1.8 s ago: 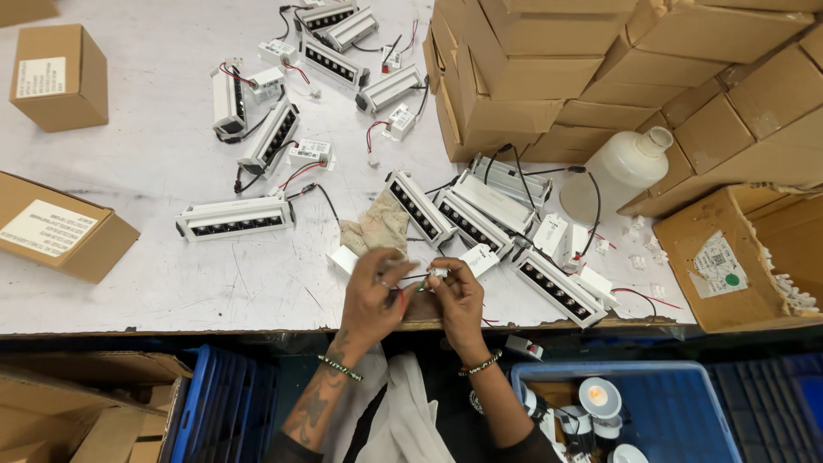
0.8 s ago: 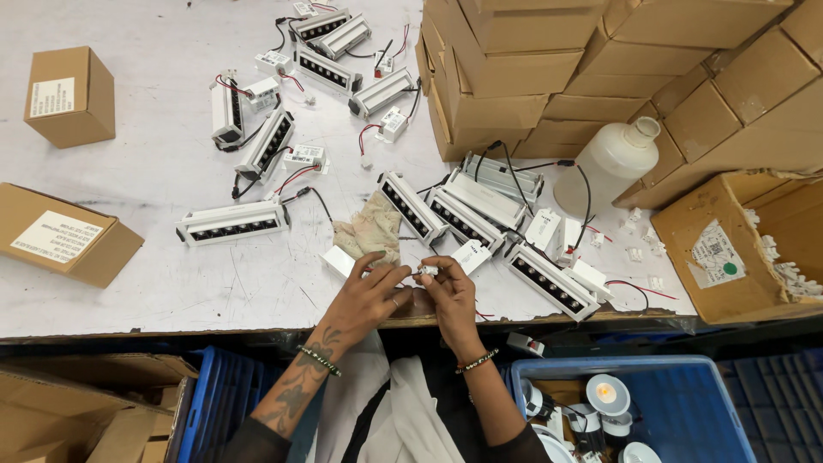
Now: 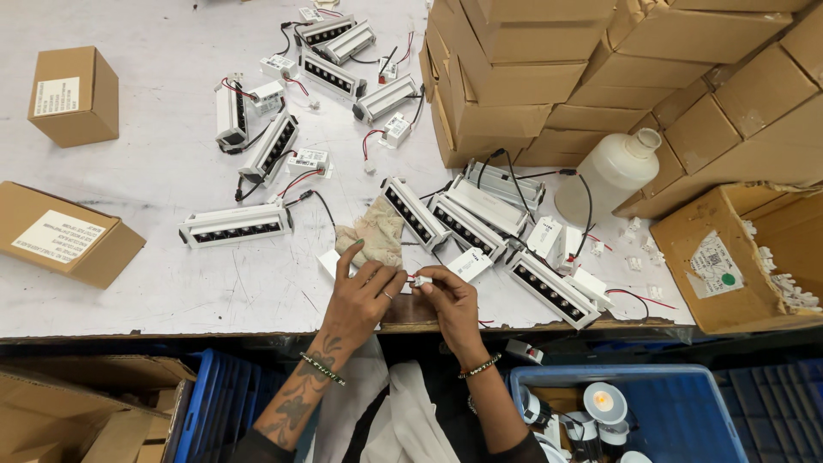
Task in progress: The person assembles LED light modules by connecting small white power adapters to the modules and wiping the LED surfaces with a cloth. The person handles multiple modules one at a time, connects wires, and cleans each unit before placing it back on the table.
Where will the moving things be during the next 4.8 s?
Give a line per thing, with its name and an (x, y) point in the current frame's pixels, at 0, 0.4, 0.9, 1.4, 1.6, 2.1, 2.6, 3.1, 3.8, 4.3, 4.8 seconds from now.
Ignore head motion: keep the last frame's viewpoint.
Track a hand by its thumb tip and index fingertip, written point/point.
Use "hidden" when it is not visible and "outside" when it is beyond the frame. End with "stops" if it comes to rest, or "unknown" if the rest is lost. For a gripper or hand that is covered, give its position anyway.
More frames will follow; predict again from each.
white linear LED module: (237, 225) (237, 225) (237, 225) (237, 225) (239, 221) (297, 181) (323, 128) (315, 131) stops
white linear LED module: (414, 212) (414, 212) (414, 212) (414, 212) (414, 212) (414, 212) (414, 212) (412, 219) (315, 139) (280, 170) (227, 241)
white linear LED module: (467, 229) (467, 229) (467, 229) (467, 229) (467, 229) (467, 229) (467, 229) (467, 229) (467, 229) (402, 232) (404, 198)
stained beige cloth: (372, 234) (372, 234) (372, 234) (372, 234) (372, 234) (372, 234) (372, 234) (372, 234) (373, 269) (374, 258) (399, 222)
white power adapter: (336, 266) (336, 266) (336, 266) (270, 259) (227, 247) (258, 216) (285, 189) (308, 165) stops
small white wire connector: (420, 280) (423, 282) (429, 285) (363, 263) (335, 254) (259, 229) hidden hidden hidden hidden hidden
left hand: (393, 285)/(402, 271) (397, 289)/(405, 275) (404, 295)/(415, 280) (256, 238)/(258, 219) (257, 246)/(236, 206) (334, 206)/(306, 165) (341, 147)/(334, 117) (380, 218)/(402, 196) (294, 150)/(298, 153) (255, 181)/(267, 177) (229, 259)/(218, 245)
right hand: (424, 286)/(419, 274) (420, 288)/(417, 278) (424, 289)/(420, 282) (421, 288)/(416, 272) (418, 289)/(410, 279) (412, 295)/(406, 292) (407, 297)/(401, 294) (355, 282)/(367, 255) (383, 287)/(379, 265) (383, 275)/(384, 231) (409, 217)/(404, 186)

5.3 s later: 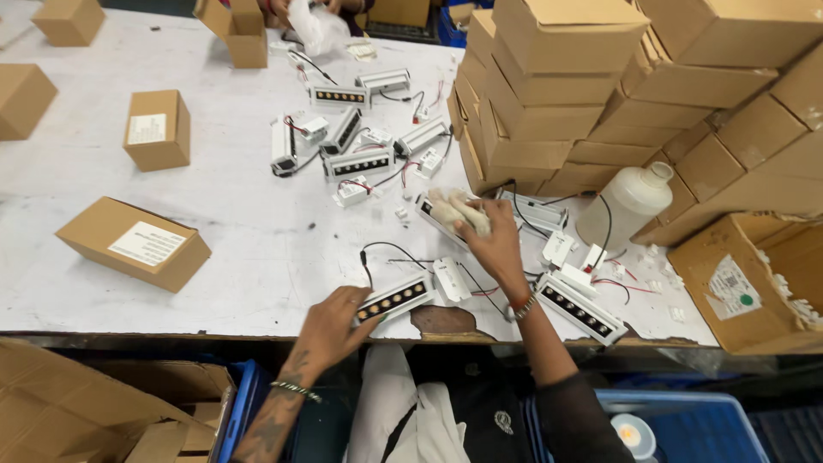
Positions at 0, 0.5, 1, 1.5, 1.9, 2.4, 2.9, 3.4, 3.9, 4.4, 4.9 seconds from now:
white linear LED module: (390, 301) (405, 304) (418, 292) (421, 296) (420, 297) (418, 294) (425, 298) (421, 277) (416, 274) (403, 264) (397, 275)
stained beige cloth: (458, 212) (415, 279) (442, 264) (444, 270) (442, 259) (421, 271) (473, 250) (452, 257) (449, 278) (447, 276) (408, 263)
left hand: (376, 315)/(366, 289) (407, 316)/(394, 289) (417, 315)/(402, 288) (407, 325)/(399, 291) (406, 324)/(398, 295) (409, 322)/(395, 292) (409, 306)/(397, 288) (398, 272)/(390, 262) (402, 306)/(391, 273) (381, 281)/(377, 261) (368, 276)/(380, 280)
right hand: (460, 225)/(468, 208) (431, 310)/(420, 285) (450, 302)/(447, 283) (449, 299)/(444, 277) (446, 305)/(435, 279) (429, 318)/(417, 294) (485, 264)/(475, 242) (459, 292)/(448, 263) (450, 298)/(445, 281) (449, 297)/(446, 279) (404, 288)/(399, 267)

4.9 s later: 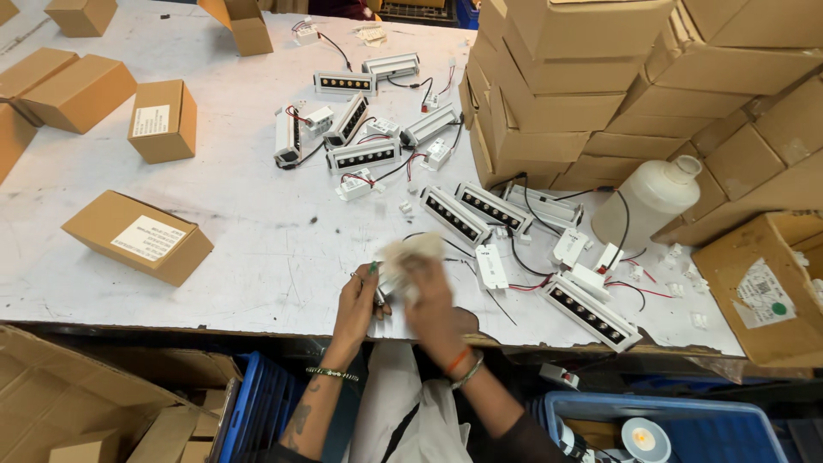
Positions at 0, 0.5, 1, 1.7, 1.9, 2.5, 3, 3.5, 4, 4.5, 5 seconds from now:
white linear LED module: (399, 273) (402, 271) (410, 273) (407, 273) (408, 270) (404, 266) (397, 260) (370, 258) (332, 242) stops
stained beige cloth: (409, 261) (441, 243) (412, 257) (438, 243) (404, 258) (419, 268) (418, 270) (559, 278) (608, 264) (601, 247) (538, 222)
white power adapter: (491, 266) (491, 266) (491, 266) (491, 266) (491, 266) (491, 266) (491, 266) (491, 266) (491, 266) (470, 264) (423, 260)
left hand: (371, 270)/(385, 274) (363, 265)/(389, 272) (369, 267)/(389, 289) (370, 268)/(391, 274) (367, 272)/(383, 275) (382, 272)/(386, 271) (360, 261)/(375, 276) (348, 285)/(352, 262) (298, 260)/(308, 243) (516, 281)/(516, 264) (435, 289)/(445, 274)
right hand: (408, 285)/(402, 263) (436, 281)/(424, 253) (411, 307)/(387, 282) (440, 284)/(416, 262) (405, 305)/(381, 287) (419, 312)/(397, 284) (408, 304)/(398, 275) (562, 291)/(564, 275) (599, 290)/(618, 262) (586, 277)/(608, 251) (481, 233)/(476, 217)

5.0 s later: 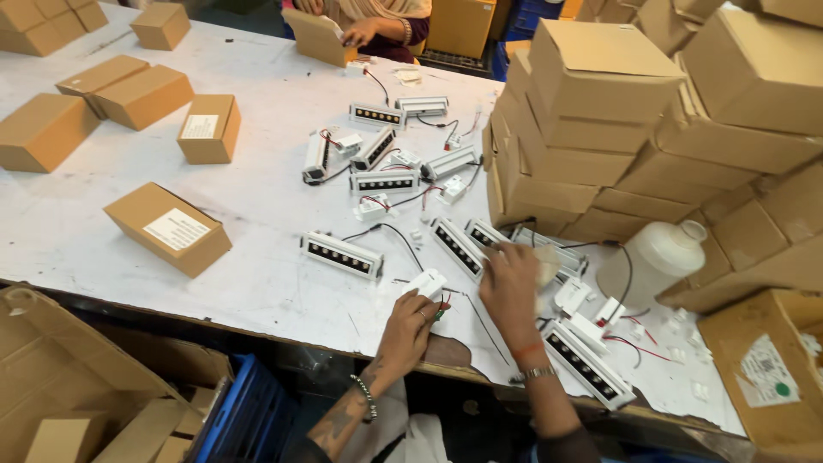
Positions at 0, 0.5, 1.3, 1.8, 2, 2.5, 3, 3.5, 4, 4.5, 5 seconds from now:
stained beige cloth: (540, 266) (524, 279) stops
left hand: (433, 319)/(444, 306) (430, 302)/(436, 289) (446, 308)/(446, 302) (441, 311)/(440, 308) (442, 313)/(440, 312) (440, 310)/(441, 306) (440, 313)/(440, 310) (441, 314)/(440, 311) (446, 316)/(447, 313) (448, 337)/(444, 326) (435, 293)/(438, 281)
right hand: (485, 270)/(482, 254) (431, 252)/(421, 244) (467, 316)/(466, 300) (460, 319)/(455, 304) (453, 320)/(451, 312) (460, 318)/(455, 307) (461, 322)/(459, 307) (457, 326)/(454, 308) (460, 321)/(458, 309) (474, 310)/(476, 295) (473, 310)/(468, 299)

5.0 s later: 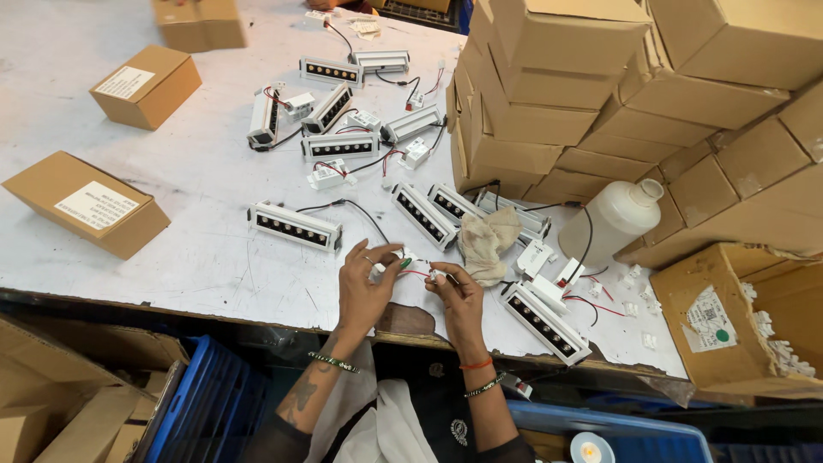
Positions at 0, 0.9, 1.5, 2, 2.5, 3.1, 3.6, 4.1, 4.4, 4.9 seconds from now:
white linear LED module: (294, 226) (294, 226) (294, 226) (296, 226) (316, 195) (345, 140) (345, 150) stops
white power adapter: (387, 266) hidden hidden (387, 252) (387, 252) (387, 252) (379, 184) (367, 174) (354, 173) (360, 170)
small white wire connector: (436, 274) (434, 277) (440, 274) (424, 282) (414, 271) hidden hidden hidden hidden hidden
left hand: (399, 262)/(401, 249) (406, 274)/(420, 272) (424, 286)/(425, 266) (284, 242)/(283, 203) (309, 206)/(296, 194) (343, 142)/(327, 127) (404, 212)/(403, 191) (342, 203)/(347, 187) (330, 205)/(338, 173) (379, 204)/(375, 185)
right hand: (439, 277)/(434, 266) (433, 282)/(429, 273) (439, 278)/(439, 268) (420, 290)/(418, 276) (408, 301)/(415, 257) (413, 295)/(428, 253) (422, 283)/(422, 267) (427, 277)/(426, 268) (432, 278)/(430, 268) (432, 282)/(429, 273)

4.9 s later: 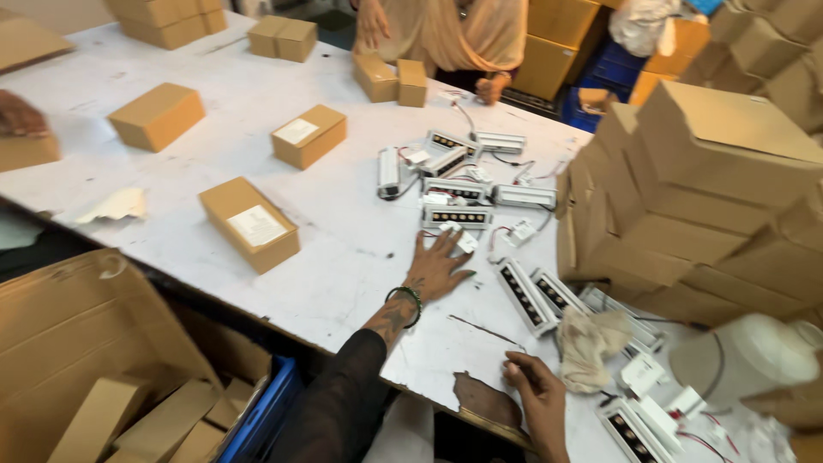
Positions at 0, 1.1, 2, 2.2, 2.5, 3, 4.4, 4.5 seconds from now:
white linear LED module: (526, 297) (490, 341) (413, 292) (390, 275) (384, 271) stops
stained beige cloth: (590, 346) (590, 346) (566, 390) (616, 401) (624, 370) (618, 358) (573, 366) (582, 362)
white power adapter: hidden (541, 355) (541, 355) (541, 355) (541, 355) (540, 348) (452, 345) (452, 345)
left hand: (470, 274)/(469, 254) (466, 348)/(468, 310) (397, 293)/(378, 282) (377, 278)/(361, 264) (442, 310)/(441, 285) (536, 361)/(550, 339) (497, 361)/(508, 355) (496, 363)/(506, 356)
right hand: (513, 368)/(510, 357) (526, 360)/(521, 351) (556, 430)/(557, 400) (610, 430)/(624, 408) (620, 399)/(635, 382) (593, 388)/(614, 356) (568, 383)/(580, 370) (536, 377)/(545, 362)

